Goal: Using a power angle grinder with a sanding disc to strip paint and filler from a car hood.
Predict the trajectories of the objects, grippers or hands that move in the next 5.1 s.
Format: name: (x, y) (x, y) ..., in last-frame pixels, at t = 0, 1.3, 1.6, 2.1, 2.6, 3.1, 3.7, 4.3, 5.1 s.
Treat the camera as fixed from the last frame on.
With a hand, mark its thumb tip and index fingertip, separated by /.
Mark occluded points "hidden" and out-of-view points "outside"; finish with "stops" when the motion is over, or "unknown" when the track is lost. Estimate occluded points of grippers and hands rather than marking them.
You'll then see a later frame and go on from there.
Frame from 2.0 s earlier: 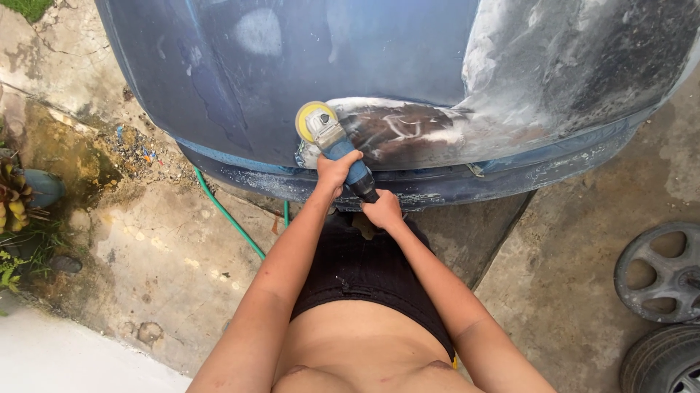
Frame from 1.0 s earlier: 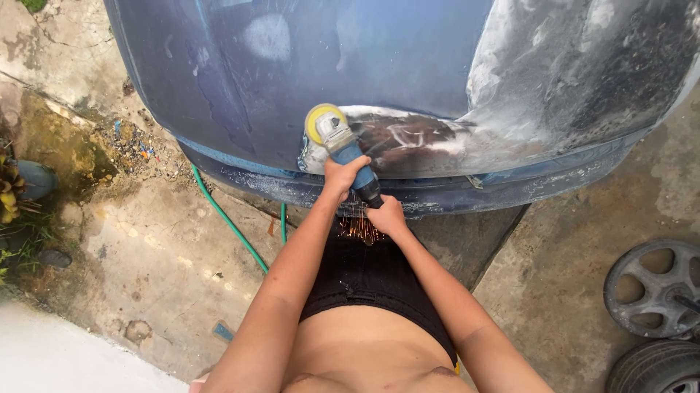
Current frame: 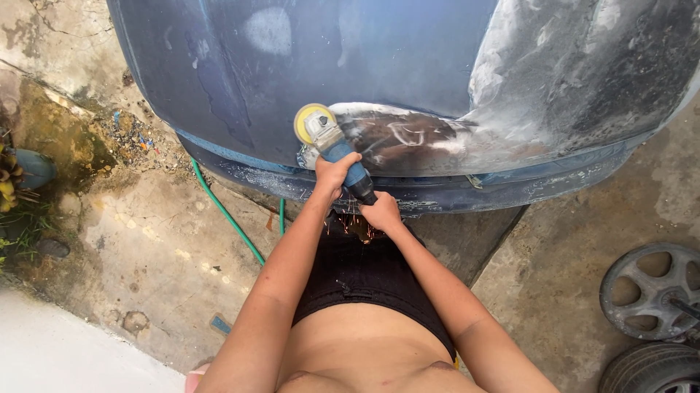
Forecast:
blue angle grinder with yellow sanding disc: (335, 148) (344, 152) (359, 154) (352, 151) (359, 154) (354, 156) (351, 175) (334, 167) (337, 159)
left hand: (365, 153)/(340, 151) (374, 158)/(347, 155) (390, 163)/(361, 156) (384, 158)/(357, 153) (390, 155)/(361, 153) (385, 154)/(352, 157) (375, 167)/(353, 172) (347, 159)/(335, 165) (346, 152)/(344, 163)
right hand: (364, 207)/(364, 210) (371, 213)/(372, 214) (377, 213)/(378, 216) (378, 211)/(378, 215) (387, 210)/(388, 213) (384, 212)/(389, 209) (388, 216)/(395, 204) (369, 211)/(375, 201) (371, 208)/(383, 197)

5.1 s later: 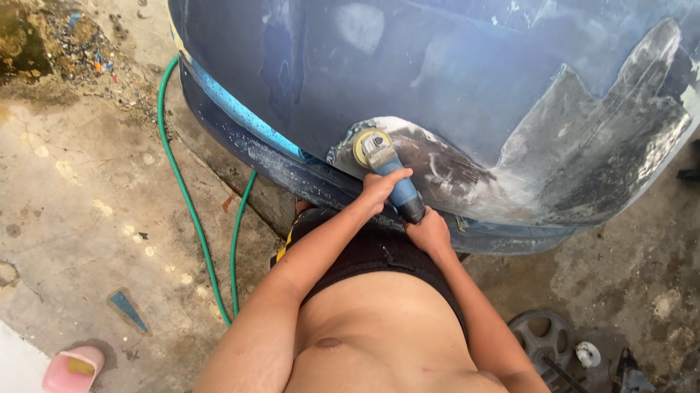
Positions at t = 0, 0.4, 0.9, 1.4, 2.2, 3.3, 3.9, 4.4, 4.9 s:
left hand: (416, 170)/(391, 177) (416, 171)/(391, 177) (411, 168)/(385, 177) (408, 169)/(387, 173) (407, 167)/(386, 173) (405, 168)/(386, 173) (412, 173)/(394, 177) (409, 169)/(390, 173) (398, 167)/(383, 175)
right hand: (405, 225)/(415, 219) (399, 229)/(409, 222) (389, 226)/(401, 221) (386, 223)/(400, 220) (387, 223)/(400, 220) (389, 223)/(400, 220) (395, 228)/(406, 224) stops

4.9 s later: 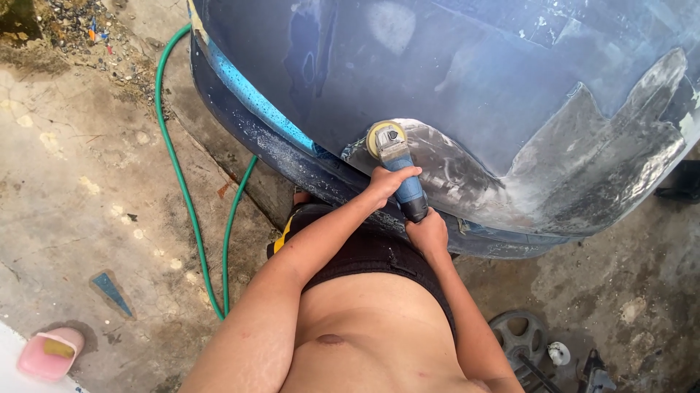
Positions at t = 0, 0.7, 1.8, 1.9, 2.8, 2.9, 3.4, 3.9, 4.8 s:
blue angle grinder with yellow sanding disc: (399, 167) (398, 166) (392, 172) (392, 170) (397, 166) (396, 168) (400, 177) (409, 178) (385, 183)
left hand: (425, 168)/(403, 173) (424, 169)/(400, 172) (415, 173)/(392, 176) (416, 172)/(392, 175) (421, 166)/(397, 169) (421, 167)/(397, 171) (424, 177)/(400, 179) (439, 175)/(408, 173) (406, 184)/(379, 183)
right hand: (410, 223)/(417, 219) (410, 222)/(419, 218) (409, 227)/(418, 222) (407, 225)/(418, 222) (412, 222)/(422, 217) (413, 223)/(422, 218) (410, 231)/(421, 227) (417, 230)/(420, 250) (400, 237)/(412, 247)

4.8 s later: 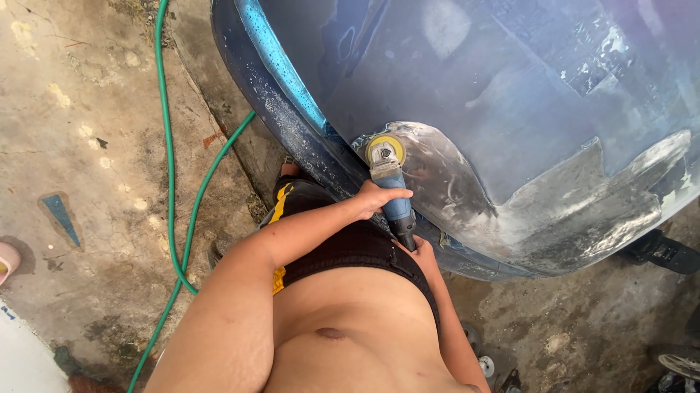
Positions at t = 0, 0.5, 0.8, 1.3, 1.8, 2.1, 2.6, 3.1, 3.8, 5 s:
blue angle grinder with yellow sanding disc: (392, 186) (397, 187) (400, 185) (399, 183) (398, 182) (396, 181) (400, 180) (402, 177) (401, 176) (409, 174)
left hand: (416, 195)/(385, 184) (422, 194)/(392, 186) (424, 193)/(396, 186) (423, 190)/(398, 185) (423, 190)/(398, 185) (422, 189)/(396, 185) (426, 187)/(400, 182) (428, 184)/(400, 179) (427, 183)/(397, 177) (434, 184)/(402, 177)
right hand: (391, 242)/(400, 254) (398, 248)/(405, 255) (402, 245)/(407, 250) (401, 243)/(407, 247) (402, 243)/(406, 245) (401, 242)/(404, 244) (403, 238)/(405, 241) (403, 237)/(405, 237) (400, 236)/(402, 238) (404, 232)/(409, 243)

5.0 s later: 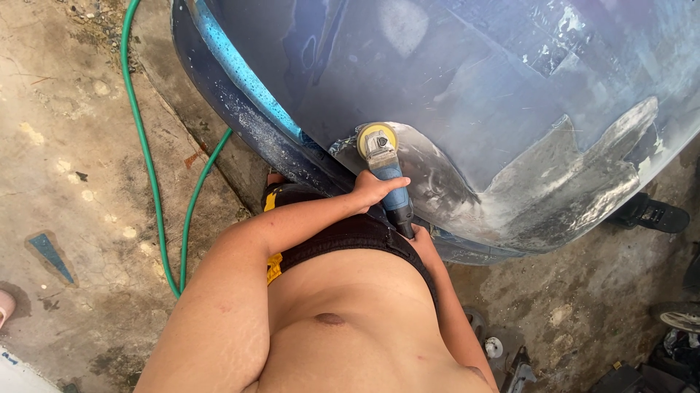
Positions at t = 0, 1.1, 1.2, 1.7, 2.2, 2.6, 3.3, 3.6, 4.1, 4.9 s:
blue angle grinder with yellow sanding disc: (388, 174) (393, 173) (394, 172) (391, 170) (383, 173) (393, 184) (382, 189) (377, 187) (381, 187) (389, 186)
left hand: (412, 181)/(382, 177) (421, 176)/(391, 179) (420, 175)/(392, 180) (418, 171)/(389, 177) (409, 172)/(379, 178) (421, 187)/(391, 188) (412, 196)/(378, 186) (404, 194)/(375, 186) (411, 194)/(382, 187) (425, 188)/(385, 183)
right hand: (391, 230)/(397, 240) (398, 237)/(399, 243) (398, 236)/(400, 243) (397, 235)/(401, 242) (395, 237)/(400, 244) (400, 246)/(403, 253) (371, 251)/(373, 258) (371, 249)/(373, 256) (375, 247)/(377, 253) (380, 243)/(383, 249)

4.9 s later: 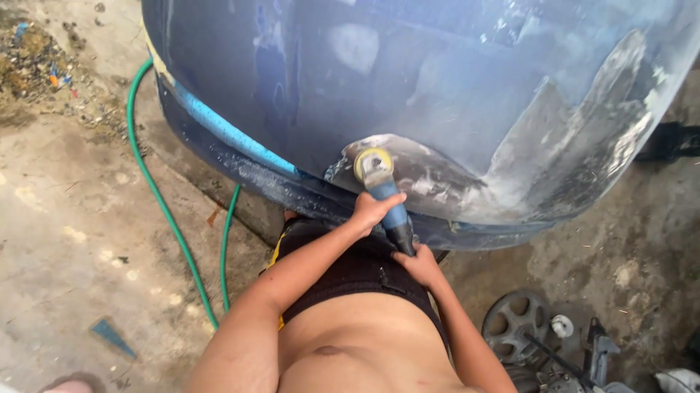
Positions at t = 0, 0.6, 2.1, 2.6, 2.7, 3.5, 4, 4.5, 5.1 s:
blue angle grinder with yellow sanding disc: (385, 195) (383, 190) (390, 188) (382, 189) (383, 191) (379, 192) (376, 187) (378, 184) (381, 182)

